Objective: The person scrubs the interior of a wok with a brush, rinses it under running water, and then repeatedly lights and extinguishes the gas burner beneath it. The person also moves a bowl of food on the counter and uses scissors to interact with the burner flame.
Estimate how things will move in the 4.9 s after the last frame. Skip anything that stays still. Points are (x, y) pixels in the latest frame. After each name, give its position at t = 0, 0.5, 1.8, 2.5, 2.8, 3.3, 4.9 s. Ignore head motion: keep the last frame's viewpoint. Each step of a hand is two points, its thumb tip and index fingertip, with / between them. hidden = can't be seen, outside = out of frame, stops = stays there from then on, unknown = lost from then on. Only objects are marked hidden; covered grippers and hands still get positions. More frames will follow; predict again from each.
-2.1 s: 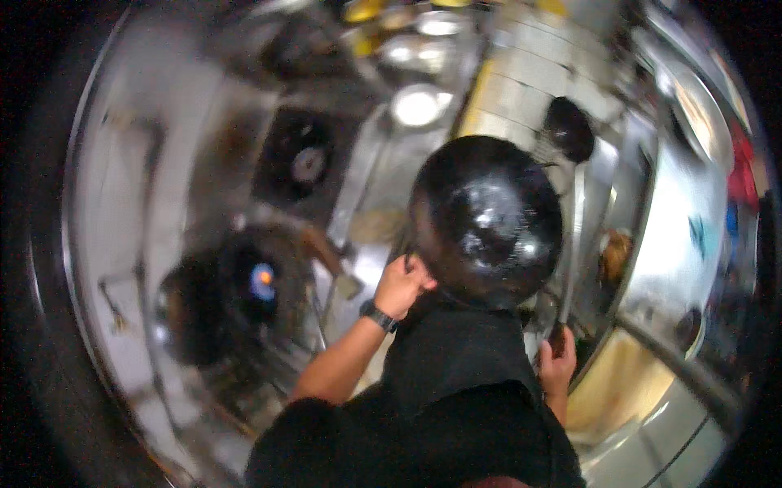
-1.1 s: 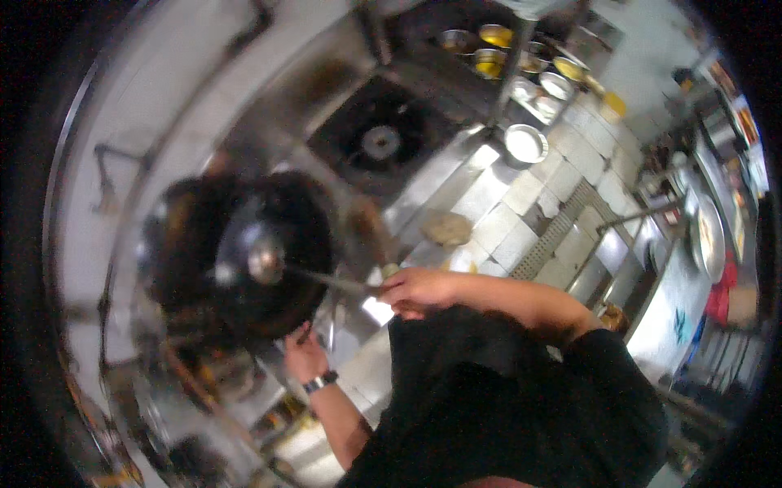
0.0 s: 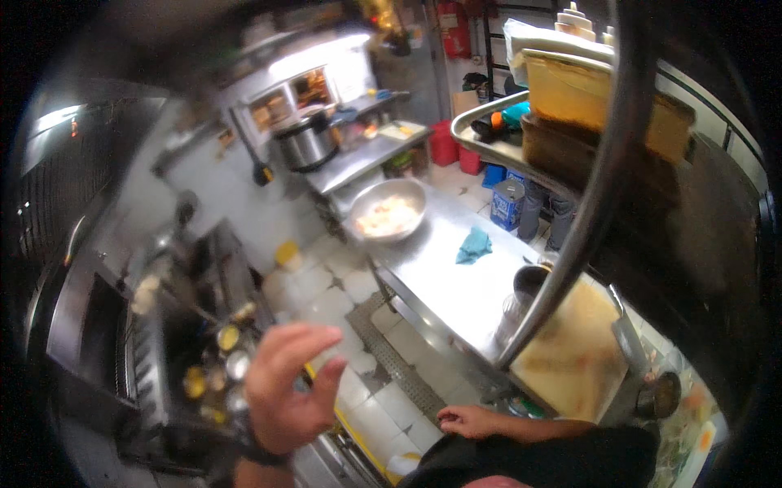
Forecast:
blue-handled scissors: hidden (538, 118) (538, 118) (538, 118) (538, 118) (538, 118) (522, 104)
teal plastic item: (516, 115) (516, 115) (492, 88) (487, 98) (485, 102) (481, 109) hidden
left hand: (342, 361)/(333, 338) (491, 123)/(487, 106) (489, 93)/(490, 84) (525, 135)/(525, 130) (523, 128)/(500, 115) (477, 99)/(455, 96) (485, 124)/(476, 124)
right hand: (442, 427)/(439, 416) (454, 386)/(449, 381) (438, 357)/(442, 352) (446, 353)/(447, 348) (452, 360)/(453, 354) (436, 352)/(438, 346) (416, 355)/(416, 350)

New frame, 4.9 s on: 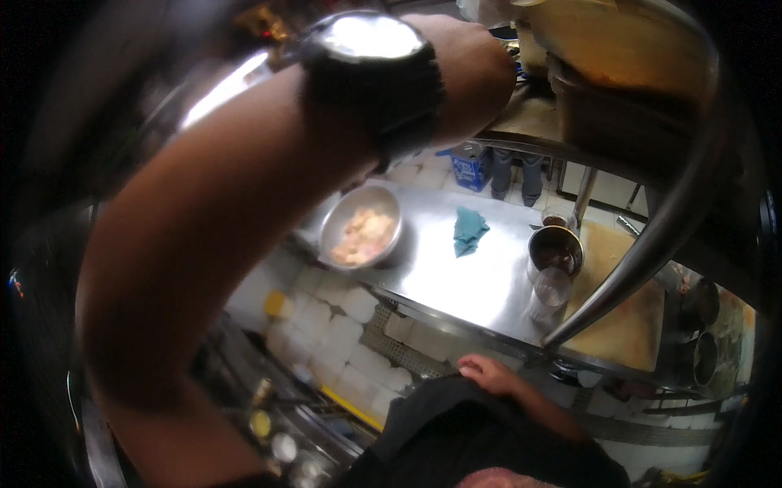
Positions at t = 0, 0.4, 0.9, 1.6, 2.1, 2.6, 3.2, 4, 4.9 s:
blue-handled scissors: (512, 51) (500, 57) (478, 54) (338, 127) (367, 404) outside outside outside outside
left hand: (480, 92)/(461, 95) (449, 66)/(437, 60) (408, 43)/(401, 47) (149, 98)/(168, 82) (335, 418)/(335, 411) outside outside outside outside
right hand: (463, 371)/(460, 363) (463, 373)/(460, 362) (469, 370)/(468, 362) (443, 343)/(440, 325) (383, 402)/(379, 389) (416, 475)/(405, 477) outside outside outside

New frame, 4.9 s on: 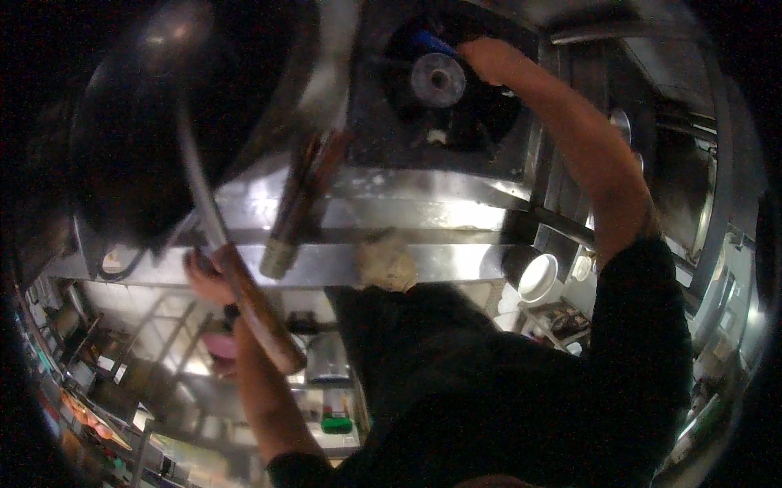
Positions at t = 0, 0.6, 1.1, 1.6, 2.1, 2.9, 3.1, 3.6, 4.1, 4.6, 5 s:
black wok: (183, 110) (183, 110) (183, 110) (183, 110) (183, 110) (166, 92) (167, 98) (405, 81) (467, 68) stops
long metal ladle with wooden handle: (210, 213) (210, 213) (210, 213) (210, 213) (210, 213) (210, 213) (210, 213) (461, 208) (487, 88) stops
blue-handled scissors: (452, 51) (475, 78) (478, 80) (479, 79) (479, 75) (524, 250) (507, 292) (590, 303) (447, 207) (268, 63) (262, 72)
left hand: (214, 253)/(198, 252) (218, 253)/(198, 248) (215, 252)/(197, 247) (215, 251)/(199, 249) (218, 255)/(198, 246) (125, 229)/(132, 220) (137, 247)/(142, 233) (346, 231)/(345, 227) (419, 178)/(425, 180) (126, 265)/(117, 257) (141, 249)/(130, 239)
right hand: (474, 64)/(463, 55) (493, 101)/(494, 106) (485, 93)/(490, 92) (485, 91)/(487, 86) (484, 89)/(486, 80) (517, 270)/(524, 264) (495, 311)/(503, 307) (575, 315)/(580, 303) (461, 240)/(463, 224) (266, 77)/(271, 83) (261, 86)/(271, 91)

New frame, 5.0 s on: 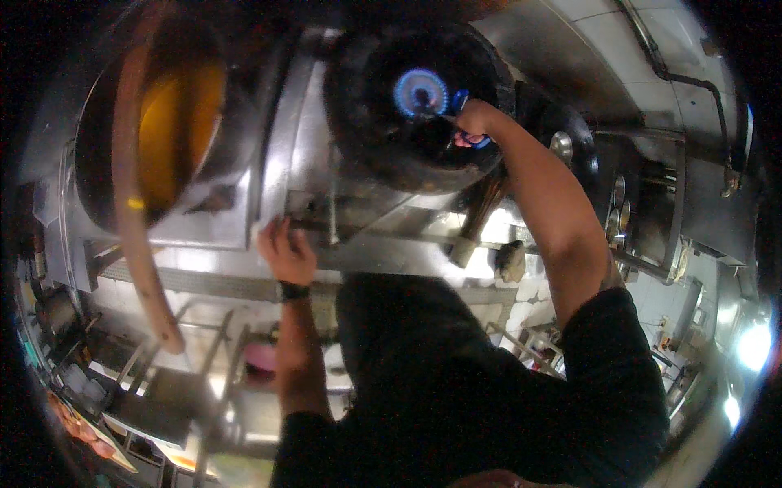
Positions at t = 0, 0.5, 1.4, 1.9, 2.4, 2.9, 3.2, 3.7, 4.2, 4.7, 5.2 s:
dark, sooty wok: hidden (415, 63) (512, 89) (611, 151) (576, 161) (574, 152) stops
blue-handled scissors: (457, 120) (553, 187) (556, 298) (554, 305) (560, 318) (557, 197) (468, 122) (457, 122) (463, 125) (463, 129) (462, 112)
left hand: (298, 231)/(286, 218) (479, 216)/(483, 188) (550, 152)/(542, 130) (656, 212)/(661, 195) (576, 232)/(574, 228) (367, 231)/(358, 222) (305, 210)/(304, 199) (312, 213)/(305, 202) stops
right hand: (456, 130)/(459, 136) (556, 189)/(553, 195) (554, 304)/(553, 300) (552, 313)/(550, 308) (556, 325)/(555, 319) (561, 211)/(564, 212) (466, 131)/(469, 137) (452, 134)/(451, 134) (456, 137)/(458, 138) (462, 133)/(461, 137) (469, 137)/(472, 133)

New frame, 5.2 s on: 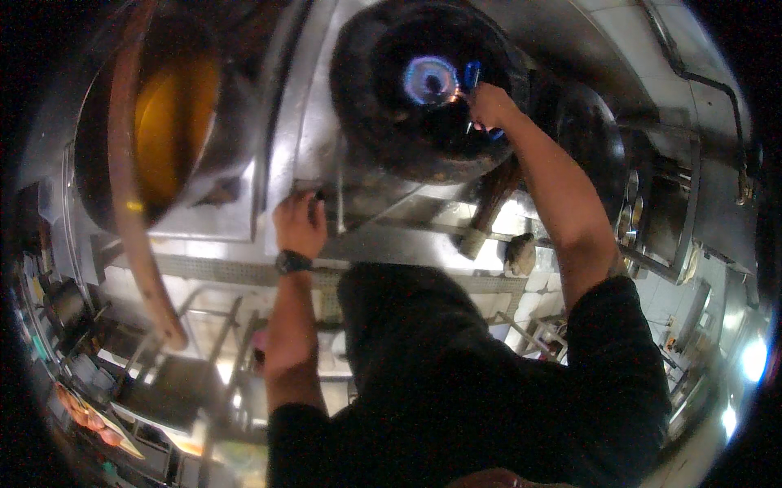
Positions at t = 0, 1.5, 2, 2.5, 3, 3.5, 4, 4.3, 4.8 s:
blue-handled scissors: (470, 98) (465, 76) (466, 77) (472, 83) (479, 84) (564, 242) (544, 362) (508, 410) (446, 439)
left hand: (319, 203)/(310, 193) (320, 205)/(311, 194) (321, 206)/(312, 196) (320, 203)/(311, 193) (318, 206)/(310, 196) (311, 192)/(307, 180) (445, 261)/(449, 247) (509, 335)/(515, 331) (518, 395)/(520, 398)
right hand: (477, 123)/(481, 119) (477, 95)/(473, 80) (476, 80)/(481, 81) (474, 90)/(476, 82) (477, 86)/(480, 87) (552, 254)/(548, 246) (523, 363)/(533, 357) (494, 410)/(503, 405) (439, 440)/(436, 446)

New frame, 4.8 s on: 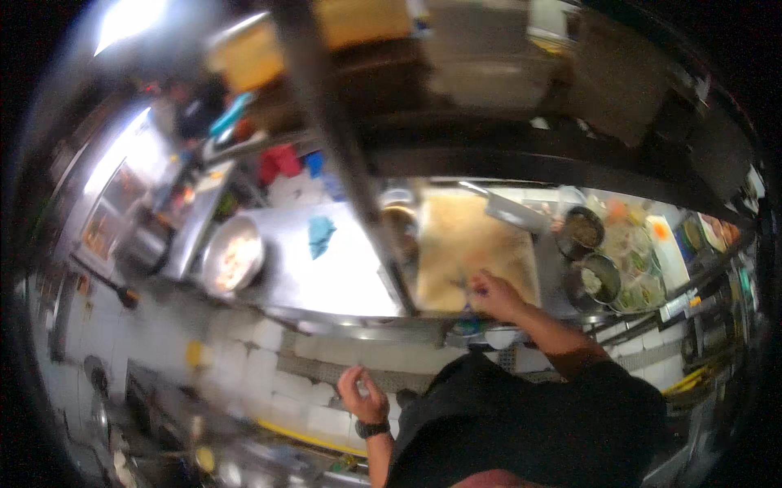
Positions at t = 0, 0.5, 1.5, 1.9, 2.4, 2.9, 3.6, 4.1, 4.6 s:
blue-handled scissors: (469, 305) (470, 282) (470, 282) (470, 282) (470, 282) (470, 282) hidden hidden hidden
left hand: (366, 376)/(361, 371) (312, 346)/(307, 340) (293, 274)/(293, 262) (275, 283)/(287, 271) (252, 278)/(262, 265) (246, 306)/(255, 293) (217, 335)/(222, 322) (185, 304)/(188, 295) (170, 292)/(174, 285)
right hand: (475, 299)/(476, 283) (503, 307)/(511, 290) (450, 246)/(460, 246) (509, 265)/(498, 281) (538, 273)/(545, 271) (459, 226)/(471, 236) (474, 219)/(493, 225) (364, 294)/(384, 299) (313, 291)/(331, 296)

